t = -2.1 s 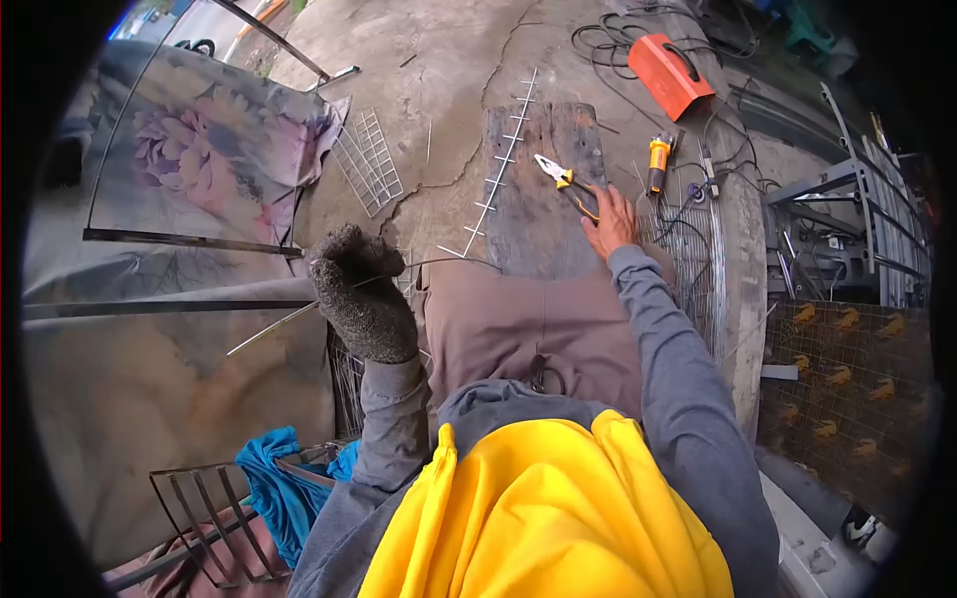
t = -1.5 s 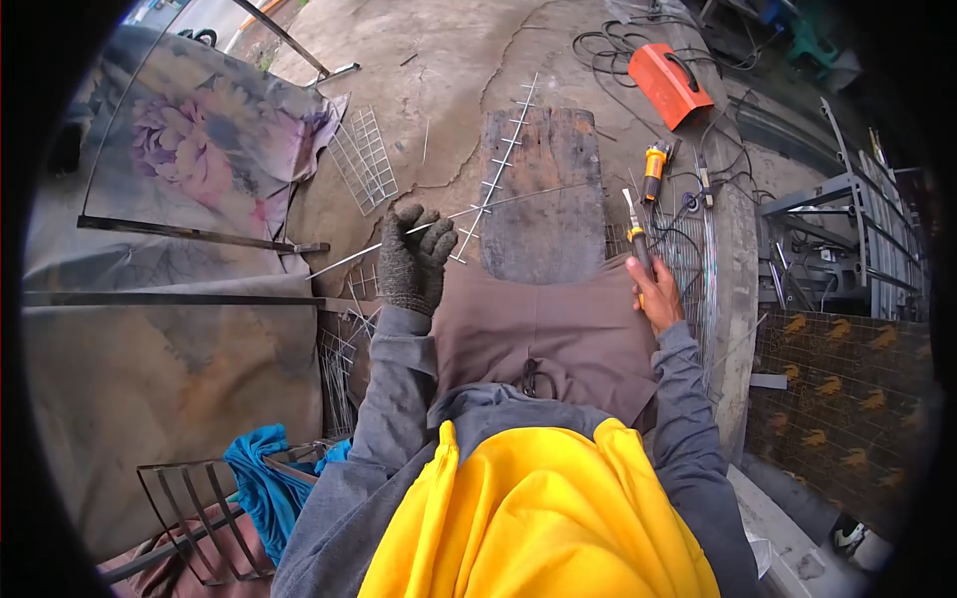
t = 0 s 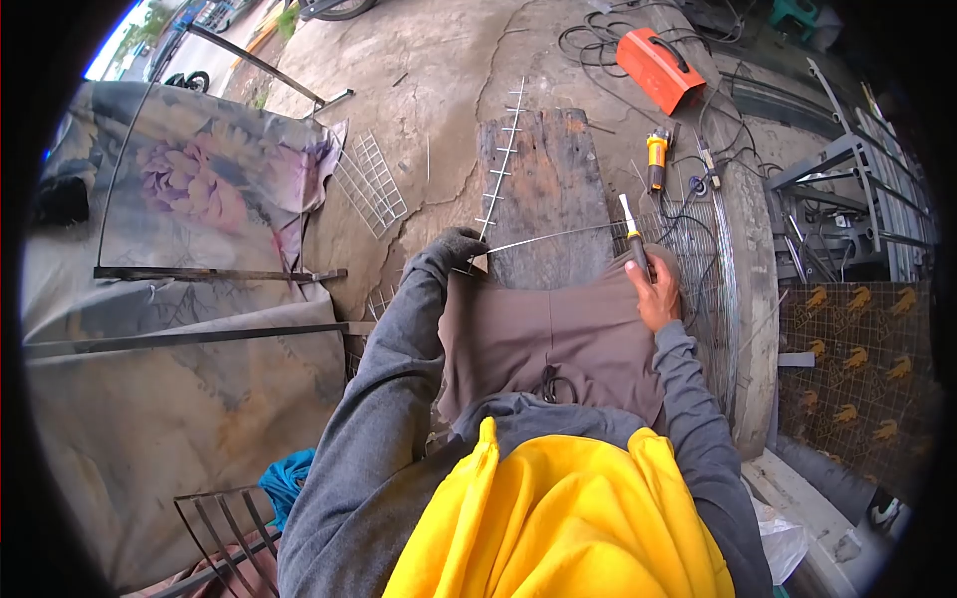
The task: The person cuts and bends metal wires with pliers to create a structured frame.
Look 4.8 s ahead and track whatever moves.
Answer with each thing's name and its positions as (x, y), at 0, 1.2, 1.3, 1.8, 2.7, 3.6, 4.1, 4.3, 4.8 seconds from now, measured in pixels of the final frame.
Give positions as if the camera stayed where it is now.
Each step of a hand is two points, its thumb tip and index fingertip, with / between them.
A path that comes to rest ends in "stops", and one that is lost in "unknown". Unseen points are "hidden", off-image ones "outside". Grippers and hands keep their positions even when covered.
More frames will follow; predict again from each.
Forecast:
yellow-handled pliers: (634, 238) (635, 238) (633, 237) (639, 258) (552, 323) (549, 350) (553, 362) (549, 362) (565, 361)
plain metal wire: (538, 238) (498, 249) stops
wire with short cross stubs: (502, 167) (345, 208) (330, 225) (364, 248) (421, 275) (399, 350) (433, 341) (428, 344) (443, 334)
left hand: (486, 249)/(485, 244) (432, 206)/(426, 204) (426, 208)/(421, 205) (438, 220)/(431, 210) (462, 262)/(460, 241) (367, 351)/(441, 359) (522, 335)/(515, 310) (515, 335)/(509, 311) (551, 337)/(525, 297)
right hand: (630, 265)/(638, 260) (630, 263)/(638, 260) (629, 263)/(638, 261) (624, 297)/(626, 282) (552, 385)/(530, 338) (549, 404)/(536, 374) (549, 416)/(535, 377) (546, 414)/(531, 386) (554, 399)/(545, 371)

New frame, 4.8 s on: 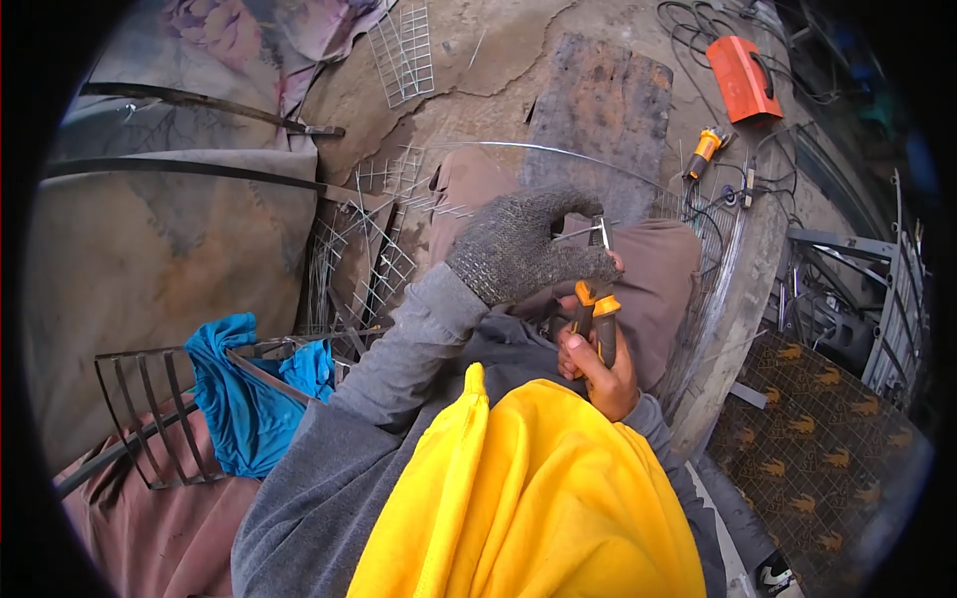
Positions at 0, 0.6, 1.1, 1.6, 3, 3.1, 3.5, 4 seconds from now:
yellow-handled pliers: (598, 302) (599, 297) (613, 285) (643, 300) (598, 295) (598, 295) (596, 294) (604, 302)
left hand: (607, 270)/(587, 214) (609, 267)/(593, 216) (619, 257)/(602, 199) (601, 249)/(594, 205) (591, 255)/(587, 209) (591, 254)/(587, 207) (591, 258)/(583, 208) (616, 271)/(586, 228)
right hand: (571, 340)/(566, 304) (574, 340)/(574, 301) (603, 304)/(602, 277) (667, 324)/(621, 306) (579, 318)/(571, 293) (579, 317)/(571, 290) (578, 309)/(569, 279) (579, 306)/(578, 322)

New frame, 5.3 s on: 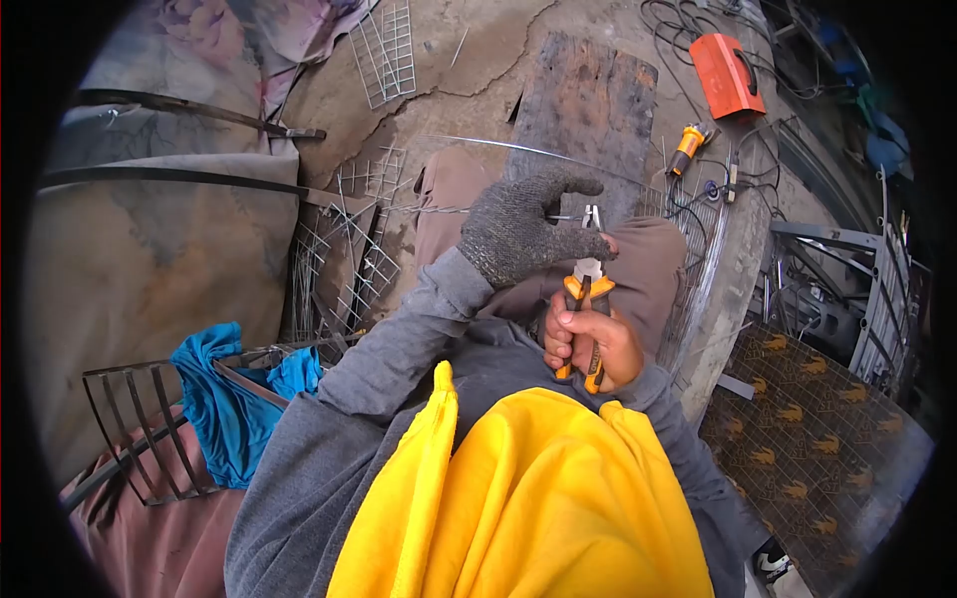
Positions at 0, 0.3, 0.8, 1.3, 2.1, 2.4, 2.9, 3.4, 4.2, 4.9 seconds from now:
yellow-handled pliers: (588, 292) (581, 280) (735, 245) (616, 277) (536, 270) (541, 266) (553, 271) (556, 285) (580, 296) (607, 294)
wire with short cross stubs: (476, 211) (463, 210) (451, 198) (440, 204) (434, 209) (426, 217) (436, 216) (458, 216) (489, 220) (511, 227)
left hand: (602, 251)/(585, 189) (592, 237)/(563, 168) (527, 196)/(535, 169) (559, 246)/(533, 135) (547, 265)/(491, 120) (510, 263)/(489, 161) (489, 211)/(497, 188) (510, 236)/(527, 205) (560, 273)/(542, 228) (610, 275)/(562, 242)
right hand: (564, 314)/(560, 311) (571, 300)/(557, 311) (726, 265)/(744, 243) (604, 290)/(600, 273) (516, 287)/(512, 274) (519, 280)/(514, 276) (538, 290)/(533, 270) (536, 309)/(522, 289) (555, 308)/(548, 319) (580, 293)/(586, 304)

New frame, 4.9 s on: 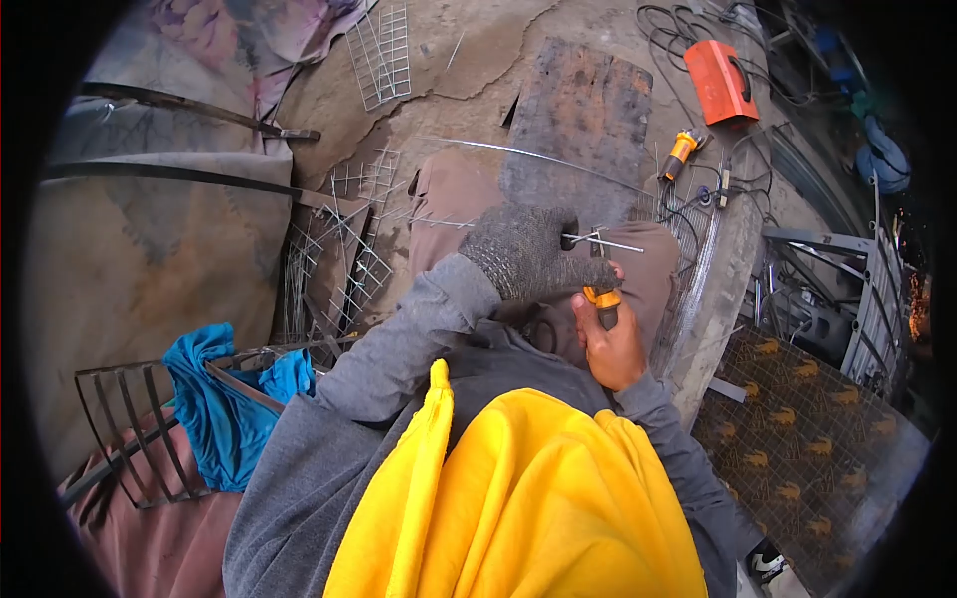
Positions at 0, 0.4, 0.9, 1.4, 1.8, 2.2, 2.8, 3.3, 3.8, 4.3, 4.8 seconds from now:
yellow-handled pliers: (603, 298) (590, 295) (615, 268) (636, 273) (560, 292) (539, 287) (539, 268) (546, 284) (536, 283) (592, 306) (603, 297)
wire with short cross stubs: (508, 230) (509, 221) (505, 200) (509, 200) (492, 219) (479, 224) (477, 200) (508, 210) (503, 216) (557, 238) (563, 232)
left hand: (606, 279)/(558, 245) (581, 269)/(536, 234) (568, 243)/(547, 196) (554, 216)/(559, 182) (541, 267)/(539, 180) (535, 264)/(527, 177) (506, 234)/(476, 136) (531, 249)/(514, 218) (520, 250)/(504, 212) (598, 281)/(565, 254) (615, 274)/(564, 249)
right hand: (576, 296)/(581, 307) (562, 306)/(563, 313) (593, 273)/(585, 275) (621, 284)/(609, 265) (547, 316)/(536, 291) (524, 314)/(518, 268) (517, 283)/(508, 283) (524, 302)/(514, 288) (513, 303)/(504, 288) (565, 314)/(559, 321) (578, 308)/(577, 307)

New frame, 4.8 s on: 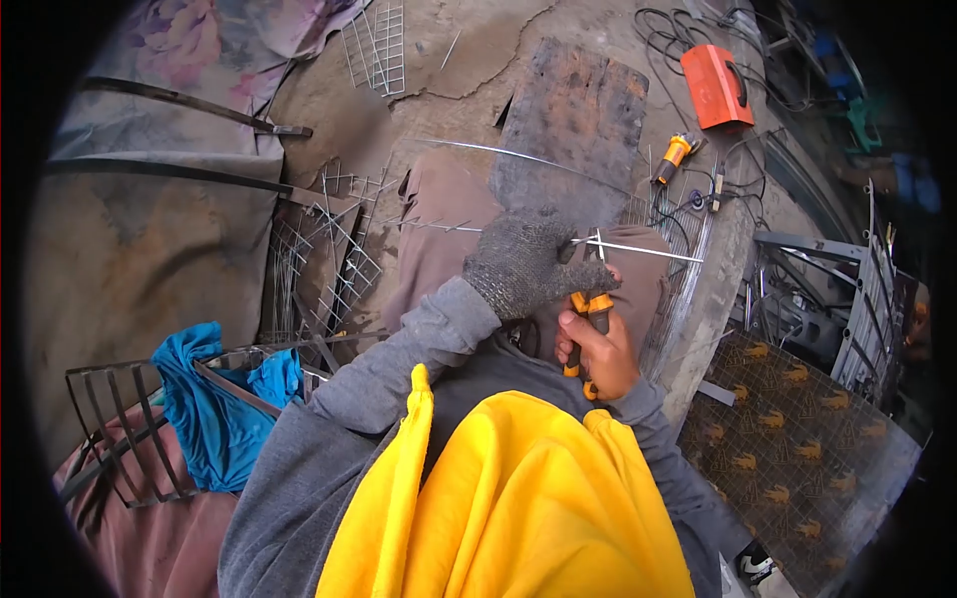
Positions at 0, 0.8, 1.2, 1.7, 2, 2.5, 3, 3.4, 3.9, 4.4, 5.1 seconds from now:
yellow-handled pliers: (592, 303) (582, 296) (626, 277) (564, 293) (528, 284) (529, 280) (531, 290) (524, 290) (545, 280) (534, 288) (565, 269)
wire with short cross stubs: (553, 238) (532, 233) (533, 216) (521, 217) (511, 209) (509, 211) (520, 223) (514, 225) (522, 221) (523, 216) (529, 215)
left hand: (605, 281)/(554, 255) (577, 269)/(540, 242) (553, 242)/(550, 208) (548, 261)/(536, 185) (537, 253)/(515, 167) (533, 250)/(512, 163) (520, 264)/(496, 236) (513, 263)/(488, 239) (531, 259)/(507, 240) (527, 256)/(484, 232) (534, 260)/(492, 238)
right hand: (568, 314)/(566, 313) (561, 302)/(556, 297) (612, 281)/(603, 265) (549, 312)/(538, 288) (511, 318)/(500, 291) (507, 307)/(496, 301) (512, 311)/(503, 290) (501, 308)/(491, 297) (517, 294)/(522, 283) (509, 310)/(501, 292) (546, 287)/(556, 266)

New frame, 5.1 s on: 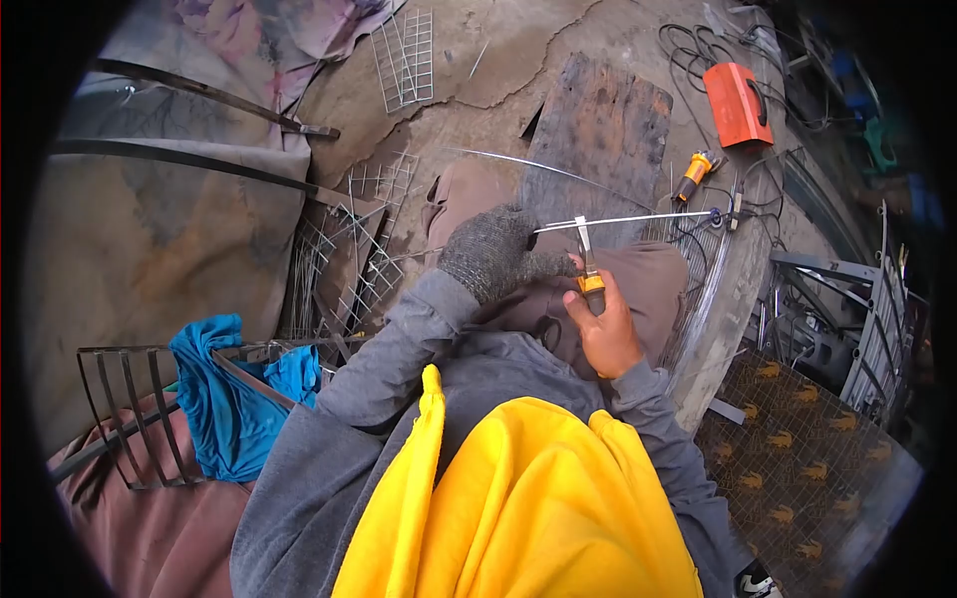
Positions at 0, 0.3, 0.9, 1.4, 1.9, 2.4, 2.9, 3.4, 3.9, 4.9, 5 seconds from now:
yellow-handled pliers: (589, 281) (639, 287) (594, 293) (556, 289) (579, 285) (667, 303) (691, 339) (660, 356) (655, 355) (632, 357) (632, 356)
wire with short cross stubs: (556, 227) (554, 216) (508, 166) (410, 92) (535, 108) (730, 219) (723, 284) (678, 308) (661, 302) (638, 311) (638, 309)
left hand: (560, 271)/(519, 248) (571, 264)/(543, 216) (508, 182)/(509, 168) (415, 108)/(416, 95) (539, 117)/(552, 105) (707, 237)/(723, 212) (715, 276)/(727, 231) (668, 341)/(658, 309) (649, 315)/(628, 286) (623, 320)/(607, 292) (620, 316)/(605, 292)
right hand: (570, 298)/(580, 277) (627, 291)/(618, 276) (582, 300)/(572, 279) (540, 306)/(534, 285) (560, 299)/(551, 288) (646, 307)/(640, 280) (674, 338)/(665, 316) (641, 355)/(635, 325) (636, 365)/(624, 332) (608, 355)/(602, 360) (607, 354)/(602, 357)

